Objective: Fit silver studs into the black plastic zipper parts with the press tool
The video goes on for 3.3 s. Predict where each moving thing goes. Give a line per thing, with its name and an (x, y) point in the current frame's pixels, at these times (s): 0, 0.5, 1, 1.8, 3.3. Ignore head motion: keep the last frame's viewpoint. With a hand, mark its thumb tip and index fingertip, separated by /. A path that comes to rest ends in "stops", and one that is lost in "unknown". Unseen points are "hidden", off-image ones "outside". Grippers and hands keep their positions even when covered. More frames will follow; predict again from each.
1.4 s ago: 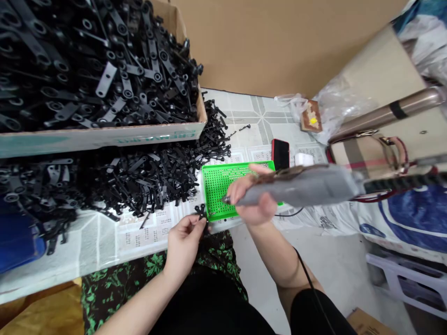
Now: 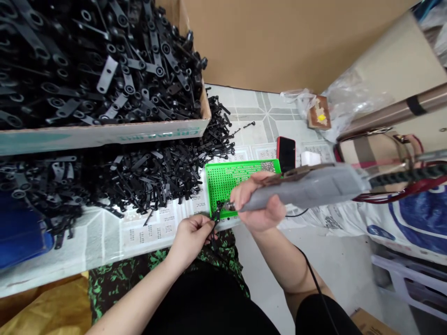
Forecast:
grey electric press tool: (300, 190) (279, 212) (279, 225) (293, 148) (283, 224)
left hand: (218, 220)/(215, 231) (216, 220)/(214, 231) (216, 220)/(214, 233) (219, 234)/(213, 231) (216, 221)/(214, 229)
right hand: (278, 193)/(260, 176) (260, 220)/(245, 197) (254, 233)/(240, 206) (262, 150)/(257, 144) (259, 233)/(243, 206)

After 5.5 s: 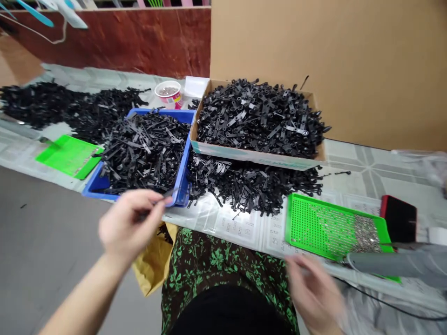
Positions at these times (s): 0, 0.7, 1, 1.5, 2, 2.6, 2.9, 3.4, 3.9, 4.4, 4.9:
long black plastic zipper part: (162, 198) (217, 221) (225, 223) (220, 226) (229, 226) (247, 226) (254, 221) (261, 226) (276, 233) (284, 243) (280, 243)
short black plastic link: hidden hidden hidden hidden hidden hidden hidden (263, 226) (279, 230) (286, 243) (283, 242)
left hand: (166, 201)/(158, 207) (219, 222)/(217, 221) (227, 225)/(226, 222) (228, 227)/(223, 227) (232, 229)/(230, 237) (253, 232)/(251, 233) (264, 229)/(259, 223) (272, 231)/(267, 225) (284, 243)/(278, 232) (290, 251)/(282, 239) (293, 254)/(286, 243)
right hand: (282, 254)/(283, 244) (231, 233)/(221, 225) (238, 238)/(229, 230) (239, 223)/(233, 219) (232, 223)/(229, 226) (262, 193)/(258, 183) (281, 122)/(275, 129) (268, 225)/(257, 222) (283, 228)/(273, 221) (284, 228)/(275, 224) (279, 225)/(272, 224)

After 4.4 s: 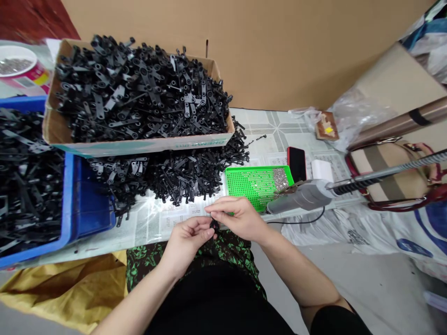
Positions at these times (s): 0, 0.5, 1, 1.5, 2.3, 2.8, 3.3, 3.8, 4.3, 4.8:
grey electric press tool: (300, 198) (300, 198) (300, 198) (300, 198) (304, 190) (309, 197) (316, 205) (308, 207) (303, 212) (304, 217)
long black plastic zipper part: (214, 225) (212, 227) (210, 232) (221, 233) (243, 229) stops
green perforated stud tray: (259, 188) (259, 188) (259, 187) (251, 195) stops
left hand: (219, 231)/(214, 222) (221, 233)/(218, 223) (216, 227)/(213, 227) (229, 227)/(222, 225) (248, 222)/(245, 226) (248, 223)/(244, 226) (249, 222)/(247, 228) (246, 222)/(247, 233) stops
right hand: (211, 212)/(202, 212) (210, 209)/(203, 211) (231, 212)/(233, 206) (269, 254)/(278, 240) (277, 197)/(272, 182) (281, 201)/(275, 185) (283, 199)/(273, 186) (277, 212)/(271, 197) (276, 221)/(272, 200) (269, 223)/(267, 202)

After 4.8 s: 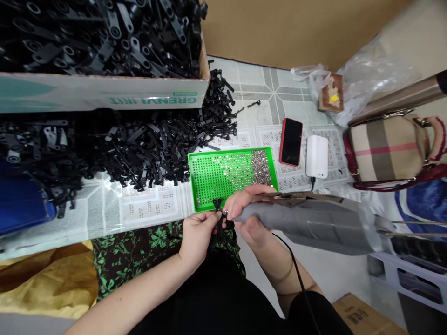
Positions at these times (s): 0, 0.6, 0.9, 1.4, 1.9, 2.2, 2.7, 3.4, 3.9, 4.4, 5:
grey electric press tool: (304, 221) (322, 194) (299, 170) (293, 169) (294, 170) (292, 173) (311, 197) (310, 209) (311, 226) (326, 180) (289, 157)
long black plastic zipper part: (219, 218) (216, 213) (218, 208) (220, 209) (220, 209) (220, 211) (221, 209) stops
left hand: (222, 211)/(222, 225) (223, 207)/(222, 216) (223, 205)/(223, 216) (226, 206)/(221, 211) (225, 205)/(221, 211) (223, 204)/(221, 212) stops
right hand: (250, 222)/(250, 191) (276, 198)/(275, 170) (269, 170)/(268, 158) (264, 168)/(266, 157) (266, 169)/(267, 155) (263, 171)/(265, 156) (272, 205)/(262, 181) (263, 214)/(260, 187) (251, 221)/(252, 195) (280, 183)/(281, 161) (258, 157)/(258, 144)

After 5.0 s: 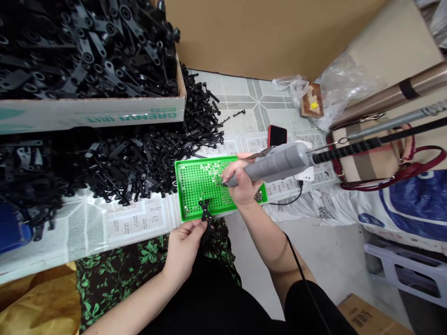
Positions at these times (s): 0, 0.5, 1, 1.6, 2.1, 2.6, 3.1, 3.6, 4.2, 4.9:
grey electric press tool: (271, 165) (269, 172) (278, 198) (276, 212) (275, 215) (281, 221) (278, 218) (277, 211) (277, 217) (272, 238)
long black plastic zipper part: (207, 218) (209, 216) (208, 215) (209, 215) (209, 216) (209, 216) (208, 216) (208, 216) (208, 217) (206, 205)
right hand: (239, 168)/(240, 155) (234, 170)/(242, 161) (240, 212)/(235, 189) (232, 223)/(228, 196) (231, 225)/(229, 197) (232, 228)/(230, 199) (233, 226)/(231, 197) (234, 221)/(231, 194) (233, 223)/(232, 196) (209, 237)/(208, 203)

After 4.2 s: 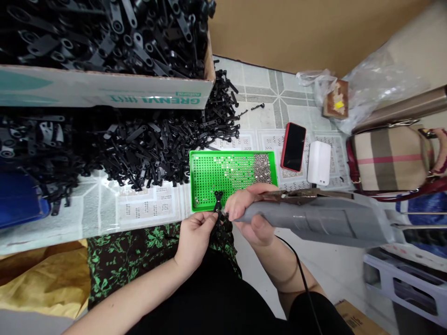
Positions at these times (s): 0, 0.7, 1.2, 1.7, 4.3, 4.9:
grey electric press tool: (311, 219) (305, 241) (306, 177) (301, 203) (290, 221) (290, 221)
long black plastic zipper part: (219, 210) (217, 198) (218, 206) (218, 206) hidden hidden
long black plastic zipper part: hidden hidden hidden hidden outside (42, 252)
right hand: (256, 220)/(257, 191) (230, 231)/(230, 197) (267, 179)/(266, 164) (256, 185)/(261, 174) unknown

